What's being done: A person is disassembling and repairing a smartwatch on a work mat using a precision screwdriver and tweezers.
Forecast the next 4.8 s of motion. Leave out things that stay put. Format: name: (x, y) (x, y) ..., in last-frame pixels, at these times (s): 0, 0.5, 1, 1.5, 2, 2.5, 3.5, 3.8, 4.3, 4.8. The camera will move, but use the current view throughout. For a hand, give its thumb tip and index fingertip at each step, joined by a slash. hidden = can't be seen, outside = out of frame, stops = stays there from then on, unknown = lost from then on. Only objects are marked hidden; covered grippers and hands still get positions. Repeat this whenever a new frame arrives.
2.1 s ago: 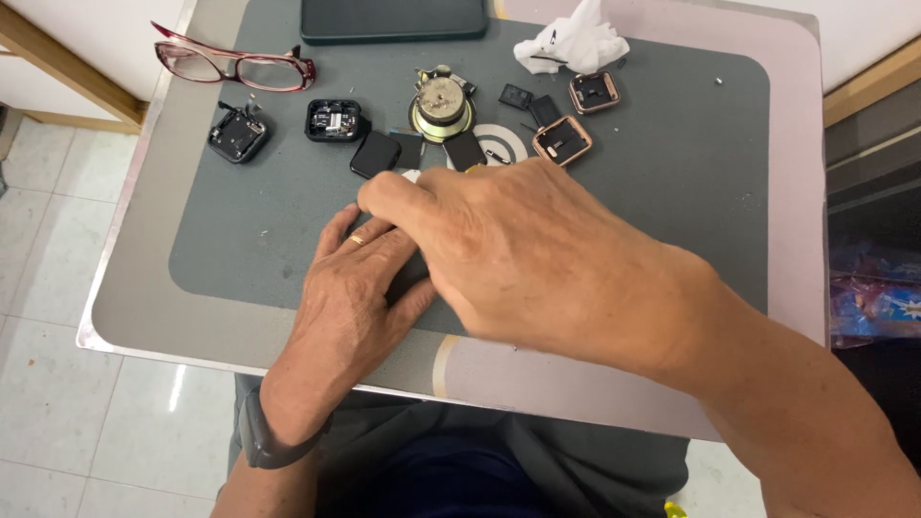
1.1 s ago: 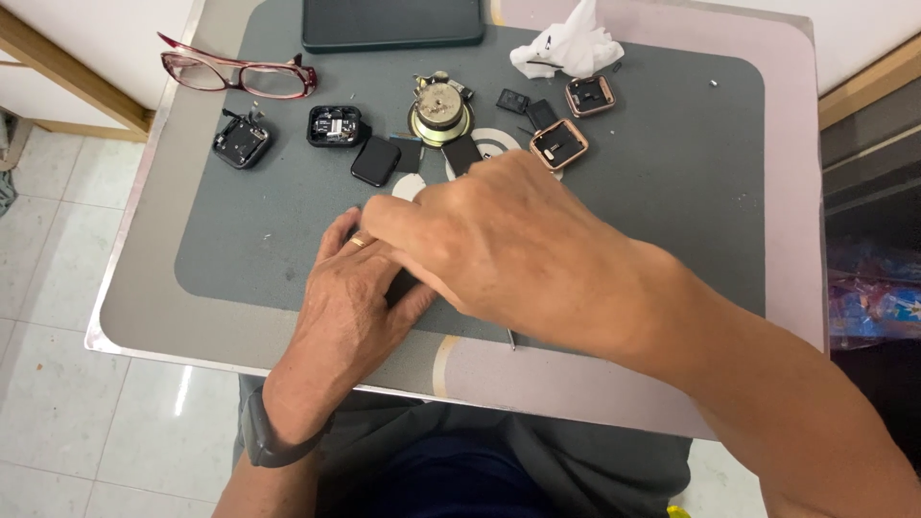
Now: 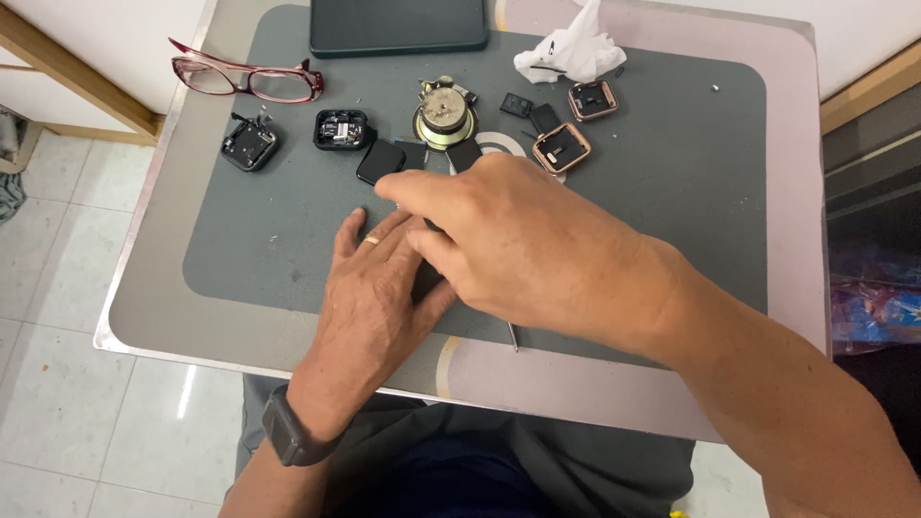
right hand: (422, 226)/(396, 211) (448, 225)/(399, 229) (427, 214)/(454, 229) (457, 229)/(367, 238) (439, 233)/(450, 245) (460, 235)/(412, 244) (470, 239)/(401, 250) (455, 236)/(402, 252) (435, 218)/(449, 230) (461, 239)/(434, 259)

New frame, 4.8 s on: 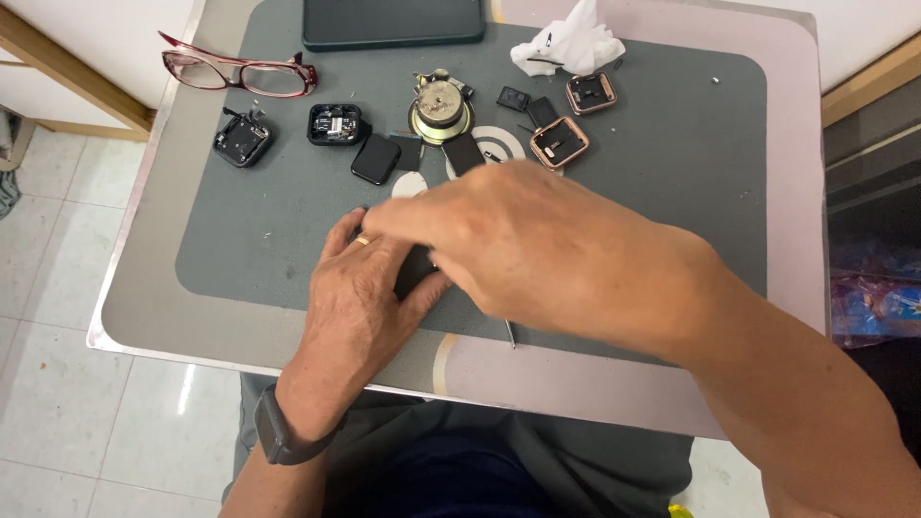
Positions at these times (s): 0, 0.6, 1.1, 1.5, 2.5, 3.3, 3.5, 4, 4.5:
black precision screwdriver: hidden hidden hidden hidden hidden hidden hidden (589, 237) (649, 257)
open gold smartwatch case with black internals: (440, 259) (440, 258) (438, 259) (444, 263) (443, 265) (436, 266) (445, 262) (528, 254) (578, 268)
left hand: (445, 267)/(424, 225) (446, 267)/(434, 223) (450, 270)/(433, 230) (454, 273)/(432, 241) (452, 273)/(431, 239) (448, 275)/(433, 223) (447, 277)/(427, 233) (530, 284)/(534, 210) (574, 292)/(594, 223)
right hand: (455, 237)/(428, 258) (454, 237)/(377, 230) (450, 226)/(409, 237) (472, 249)/(379, 254) (470, 244)/(390, 247) (425, 240)/(440, 248) (467, 248)/(384, 247) (567, 245)/(527, 218) (643, 271)/(591, 211)

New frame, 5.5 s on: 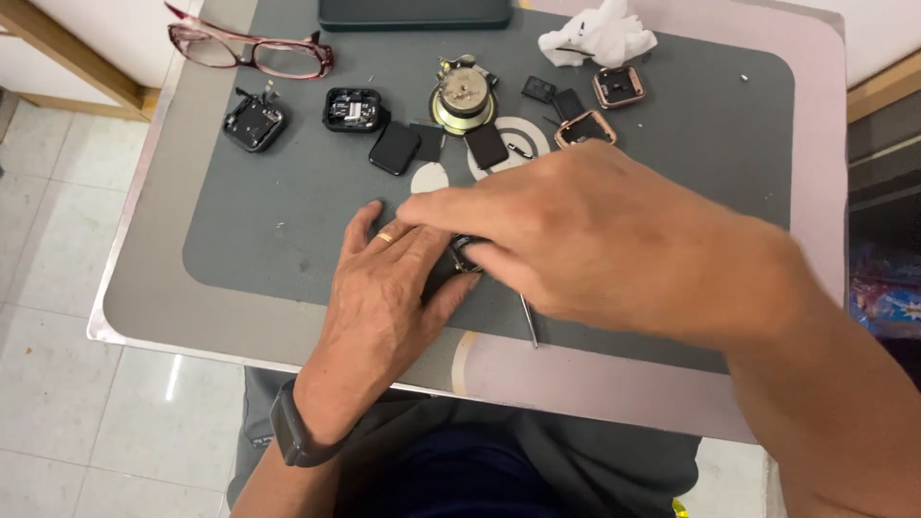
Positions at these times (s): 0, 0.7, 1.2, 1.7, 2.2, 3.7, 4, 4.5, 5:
left hand: (470, 274)/(461, 214) (467, 273)/(453, 220) (463, 274)/(448, 235) (464, 272)/(454, 226) (463, 271)/(445, 239) (465, 275)/(449, 217) (464, 274)/(452, 212) (463, 275)/(443, 213) (465, 277)/(443, 206)
right hand: (488, 239)/(434, 216) (461, 231)/(453, 220) (486, 245)/(401, 240) (457, 223)/(443, 225) (485, 241)/(429, 254) (473, 228)/(453, 236) (473, 230)/(456, 232) (472, 234)/(438, 245) (471, 236)/(458, 247)

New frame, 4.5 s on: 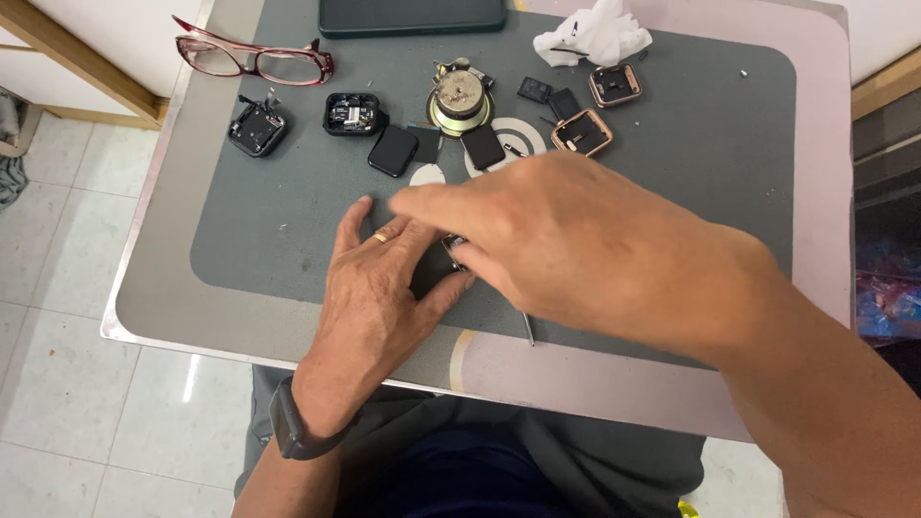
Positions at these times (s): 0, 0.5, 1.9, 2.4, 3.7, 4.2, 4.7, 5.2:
black precision screwdriver: hidden hidden hidden hidden (592, 281) (720, 294) (626, 264) (536, 248)
open gold smartwatch case with black internals: (459, 250) (459, 253) (460, 255) (465, 251) (466, 249) (477, 261) stops
left hand: (467, 273)/(447, 211) (468, 275)/(447, 204) (465, 273)/(448, 234) (465, 276)/(449, 220) (462, 280)/(448, 202) (466, 291)/(469, 217) (475, 289)/(466, 209) (470, 290)/(460, 205)
right hand: (474, 230)/(440, 241) (473, 233)/(460, 244) (483, 234)/(441, 242) (477, 225)/(466, 236) (614, 298)/(593, 272) (721, 267)/(739, 249) (616, 235)/(626, 171) (526, 227)/(525, 176)

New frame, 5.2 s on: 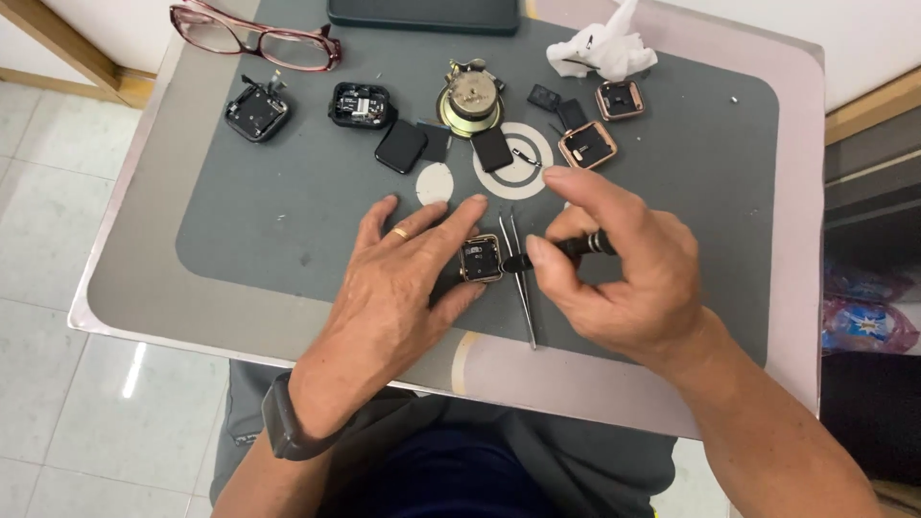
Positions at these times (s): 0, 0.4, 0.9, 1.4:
right hand: (545, 231)/(556, 180) (527, 235)/(538, 192) (528, 236)/(536, 196) (531, 239)/(525, 195)

